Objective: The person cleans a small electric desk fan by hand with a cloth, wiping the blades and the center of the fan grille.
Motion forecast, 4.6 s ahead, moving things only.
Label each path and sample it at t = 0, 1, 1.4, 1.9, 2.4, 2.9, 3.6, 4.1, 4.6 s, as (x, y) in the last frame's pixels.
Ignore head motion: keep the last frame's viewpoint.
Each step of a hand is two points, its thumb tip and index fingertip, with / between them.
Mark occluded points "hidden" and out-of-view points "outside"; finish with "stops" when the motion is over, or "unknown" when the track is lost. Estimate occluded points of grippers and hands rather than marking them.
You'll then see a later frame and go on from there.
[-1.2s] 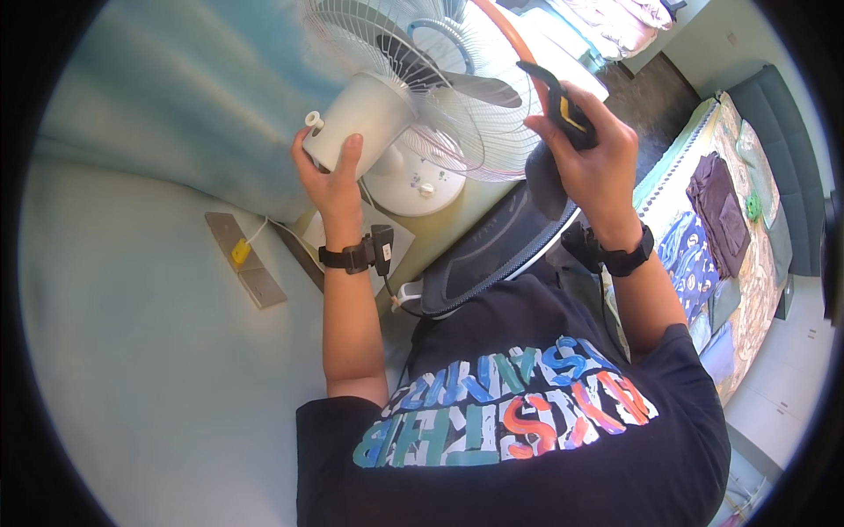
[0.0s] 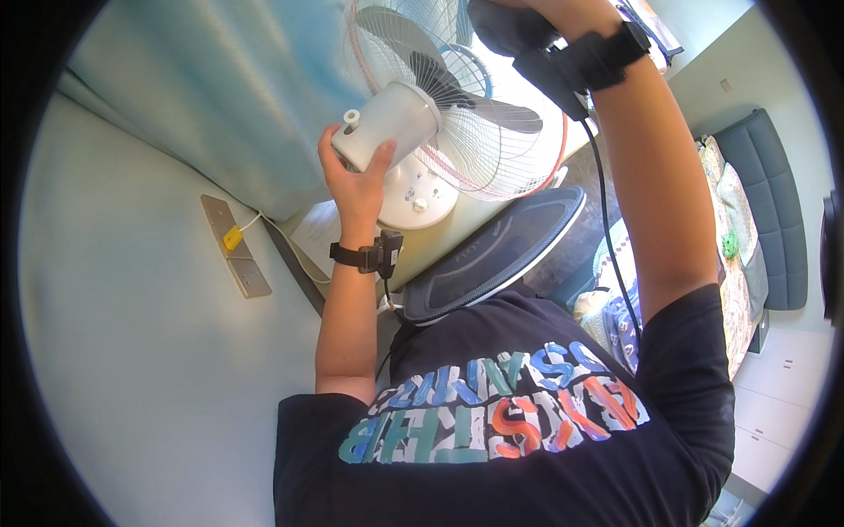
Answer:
white desk fan with orange-rimmed grille: (435, 105) (434, 117) (429, 116) (435, 114) (437, 122) (427, 126) stops
dark gray and yellow cleaning cloth: (508, 24) (509, 184) (532, 201) (542, 189) (536, 202) (514, 249) (434, 282) (428, 256) (376, 195)
left hand: (391, 142)/(341, 126) (373, 138)/(330, 127) (372, 136)/(327, 127) (378, 139)/(330, 128) (372, 142)/(328, 129) (345, 147)/(310, 127) (395, 214)/(386, 205) (417, 259)/(422, 229) (383, 203)/(374, 184)
right hand: outside (510, 218)/(498, 194) (541, 225)/(540, 179) (557, 208)/(551, 165) (542, 221)/(545, 176) (521, 264)/(524, 228) (455, 298)/(431, 260) (443, 275)/(435, 239) (498, 260)/(495, 249)

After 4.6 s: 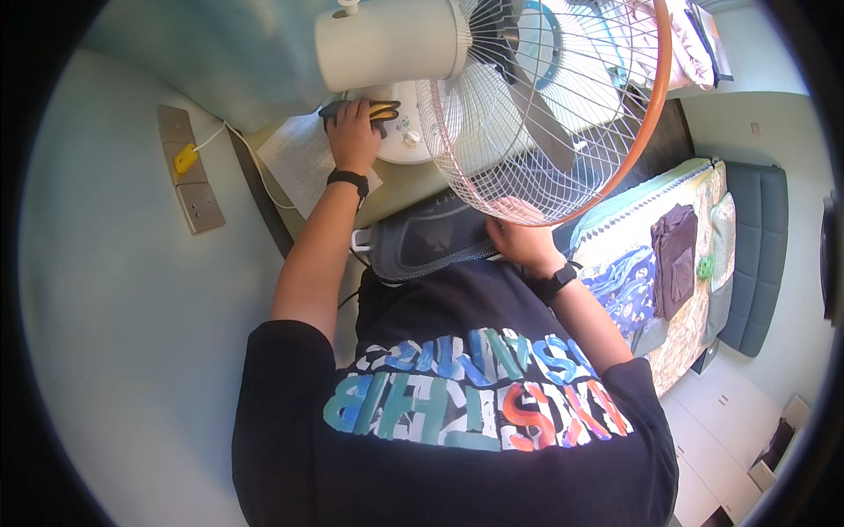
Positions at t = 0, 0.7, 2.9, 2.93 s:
dark gray and yellow cleaning cloth: (365, 115) (405, 193) (326, 165) (317, 168)
left hand: (371, 125)/(366, 102) (400, 201)/(403, 186) (330, 170)/(325, 156) (321, 171)/(315, 157)
right hand: (490, 221)/(489, 208) (489, 217)/(490, 207) (450, 201)/(457, 200) (446, 201)/(452, 199)

